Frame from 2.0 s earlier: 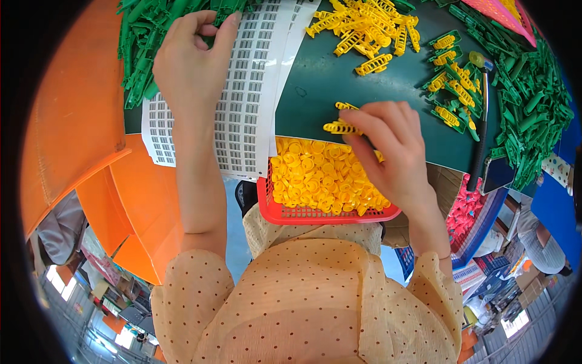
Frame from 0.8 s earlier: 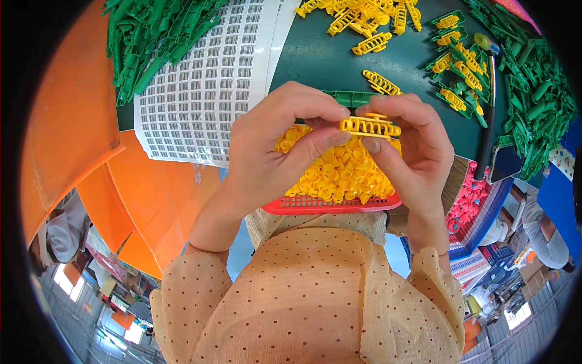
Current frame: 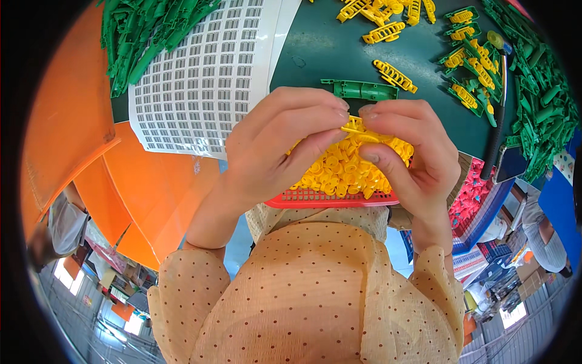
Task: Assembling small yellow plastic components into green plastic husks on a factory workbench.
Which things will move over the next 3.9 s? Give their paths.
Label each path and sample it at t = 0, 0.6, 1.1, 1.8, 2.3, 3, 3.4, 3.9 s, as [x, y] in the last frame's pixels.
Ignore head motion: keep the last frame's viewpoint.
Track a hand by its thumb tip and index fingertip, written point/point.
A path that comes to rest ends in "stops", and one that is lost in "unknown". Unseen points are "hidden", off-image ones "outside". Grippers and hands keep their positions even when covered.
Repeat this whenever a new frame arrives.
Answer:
yellow ladder-shaped plastic piece: [362, 129] [356, 91] [360, 94] [353, 89] [360, 89] [361, 92] [361, 89] [462, 72]
green plastic husk: [360, 89] [349, 93] [354, 96] [349, 91] [353, 91] [355, 88] [354, 87] [457, 74]
left hand: [332, 133]/[337, 114] [333, 101]/[338, 77] [333, 100]/[344, 84] [332, 96]/[336, 76] [331, 96]/[337, 77] [326, 97]/[347, 91] [332, 101]/[347, 84] [307, 89]/[317, 69]
right hand: [361, 146]/[367, 121] [367, 105]/[362, 90] [366, 104]/[362, 86] [365, 104]/[362, 93] [371, 105]/[374, 101] [366, 105]/[367, 91] [365, 101]/[364, 76] [465, 88]/[475, 71]

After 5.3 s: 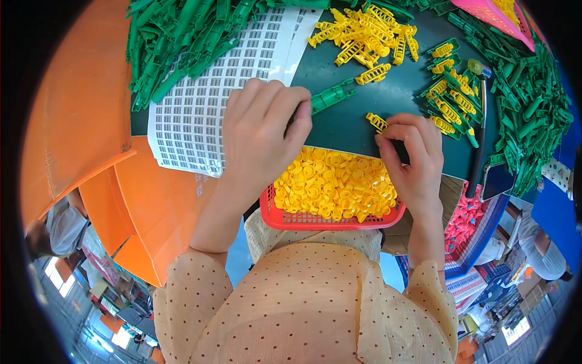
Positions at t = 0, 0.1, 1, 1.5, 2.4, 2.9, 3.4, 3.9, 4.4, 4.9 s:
yellow ladder-shaped plastic piece: [379, 124] [383, 127] [390, 125] [358, 130] [362, 131] [363, 129] [432, 94] hidden hidden hidden
green plastic husk: [331, 96] [337, 106] [367, 132] [349, 128] [355, 130] [369, 131] [429, 96] hidden hidden hidden
yellow ladder-shaped plastic piece: [412, 45] [412, 45] [412, 45] [412, 45] [412, 45] [412, 45] [412, 45] [412, 45] [408, 49] [428, 55]
left hand: [306, 107]/[304, 100] [315, 115]/[311, 107] [342, 137]/[358, 114] [342, 137]/[350, 113] [339, 135]/[341, 131] [341, 136]/[345, 125] [314, 126]/[318, 113] [292, 76]/[296, 63] [366, 6]/outside outside
right hand: [383, 139]/[389, 131] [383, 139]/[388, 128] [389, 137]/[393, 116] [366, 143]/[362, 122] [363, 140]/[362, 123] [373, 144]/[381, 115] [429, 112]/[440, 86] [433, 77]/[440, 61] [410, 54]/[414, 41] [433, 70]/[436, 61]

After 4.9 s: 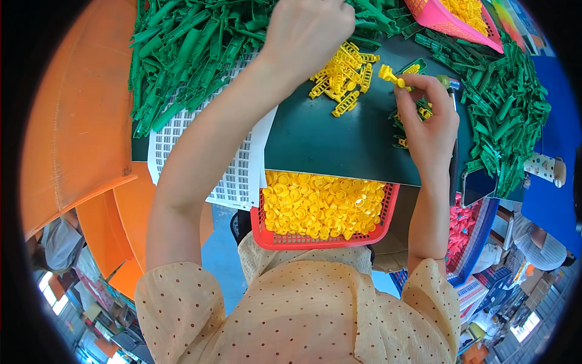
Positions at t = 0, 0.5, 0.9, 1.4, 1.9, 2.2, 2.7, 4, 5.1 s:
yellow ladder-shaped plastic piece: [394, 78] [365, 129] [364, 130] [359, 130] [370, 134] [361, 139] [364, 145] [344, 159] [320, 152]
green plastic husk: hidden [302, 39] [331, 133] [326, 139] [333, 145] [331, 148] [329, 144] [324, 145] [323, 153]
green plastic husk: hidden [286, 51] [304, 131] [298, 129] stops
left hand: [329, 23]/[330, 22] [262, 71]/[255, 70] [284, 136]/[280, 130] [280, 136]/[276, 126] [316, 173]/[317, 168] [311, 168]/[309, 156] [310, 164]/[311, 148] [321, 188]/[330, 176] [309, 160]/[310, 144]
right hand: [401, 91]/[403, 82] [379, 142]/[383, 138] [370, 152]/[372, 144] [366, 146]/[371, 139] [372, 146]/[377, 137] [367, 149]/[373, 140] [363, 159]/[369, 152] [344, 175]/[351, 160] [342, 160]/[328, 147]

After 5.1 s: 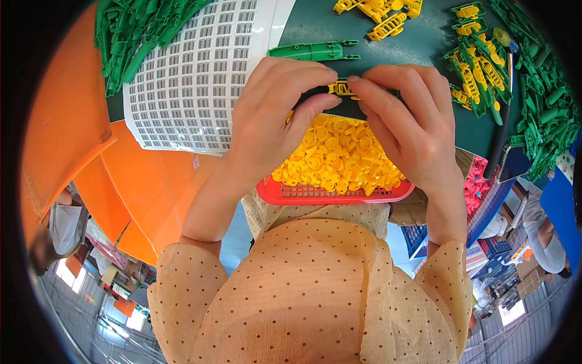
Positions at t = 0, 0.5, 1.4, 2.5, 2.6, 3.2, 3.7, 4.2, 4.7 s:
green plastic husk: [312, 51] [312, 51] [312, 51] [312, 51] [312, 51] [312, 51] [379, 89] [366, 85] [355, 88]
yellow ladder-shaped plastic piece: [387, 26] [387, 26] [387, 26] [387, 26] [387, 26] [377, 37] [391, 69] [384, 90] [367, 89]
left hand: [327, 98]/[330, 76] [326, 98]/[334, 77] [326, 104]/[342, 90] [298, 12]/[293, 3] [311, 18]/[307, 8] [295, 57]/[293, 47] [350, 121]/[365, 107] [344, 93]/[359, 70] [346, 96]/[363, 72]
right hand: [373, 101]/[357, 82] [372, 100]/[359, 81] [361, 102]/[357, 80] [423, 62]/[423, 48] [424, 58]/[422, 43] [393, 54]/[395, 43] [401, 87]/[399, 60] [395, 106]/[393, 81] [381, 102]/[373, 80]

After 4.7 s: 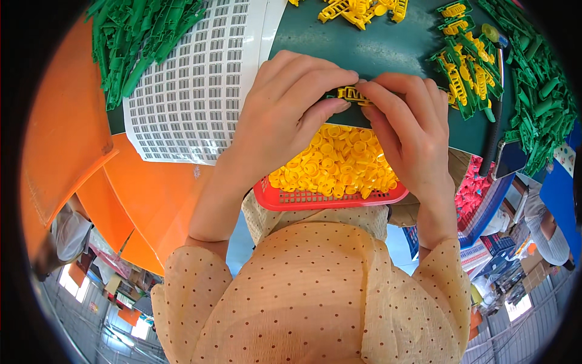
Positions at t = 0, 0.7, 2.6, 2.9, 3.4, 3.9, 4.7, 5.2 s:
yellow ladder-shaped plastic piece: hidden hidden [353, 2] outside [343, 93] [387, 95] [368, 101] [345, 91]
green plastic husk: hidden hidden hidden hidden [300, 71] [322, 61] [335, 81] [334, 91]
left hand: [337, 104]/[352, 79] [334, 100]/[347, 94] [250, 3]/outside [202, 13]/outside [269, 109]/[294, 100] [303, 102]/[302, 71] [309, 99]/[311, 70] [323, 99]/[329, 70]
right hand: [372, 107]/[362, 86] [369, 104]/[365, 86] [369, 6]/outside [352, 18]/outside [350, 100]/[355, 80] [370, 107]/[390, 92] [374, 114]/[376, 93] [359, 105]/[359, 85]

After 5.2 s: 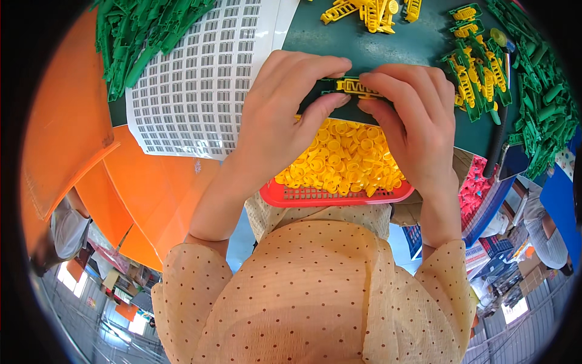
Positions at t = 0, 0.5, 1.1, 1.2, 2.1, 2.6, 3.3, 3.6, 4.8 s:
yellow ladder-shaped plastic piece: [357, 87] [353, 89] [353, 89] [351, 88] [355, 87] [501, 71] hidden hidden hidden
green plastic husk: [346, 86] [345, 88] [347, 87] [346, 87] [350, 84] [502, 76] hidden hidden hidden
yellow ladder-shaped plastic piece: hidden hidden hidden hidden hidden hidden [353, 3] [379, 50] [419, 91]
green plastic husk: hidden hidden hidden hidden hidden hidden outside outside [364, 76]
left hand: [333, 95]/[342, 65] [335, 99]/[340, 72] [330, 96]/[336, 73] [331, 96]/[336, 74] [334, 95]/[338, 92] [272, 16]/outside outside outside [334, 95]/[359, 86]
right hand: [369, 102]/[372, 82] [364, 101]/[365, 81] [365, 99]/[362, 78] [364, 99]/[361, 78] [363, 99]/[359, 75] [499, 79]/[507, 67] [361, 13]/outside [393, 64]/[397, 58] [416, 98]/[437, 78]

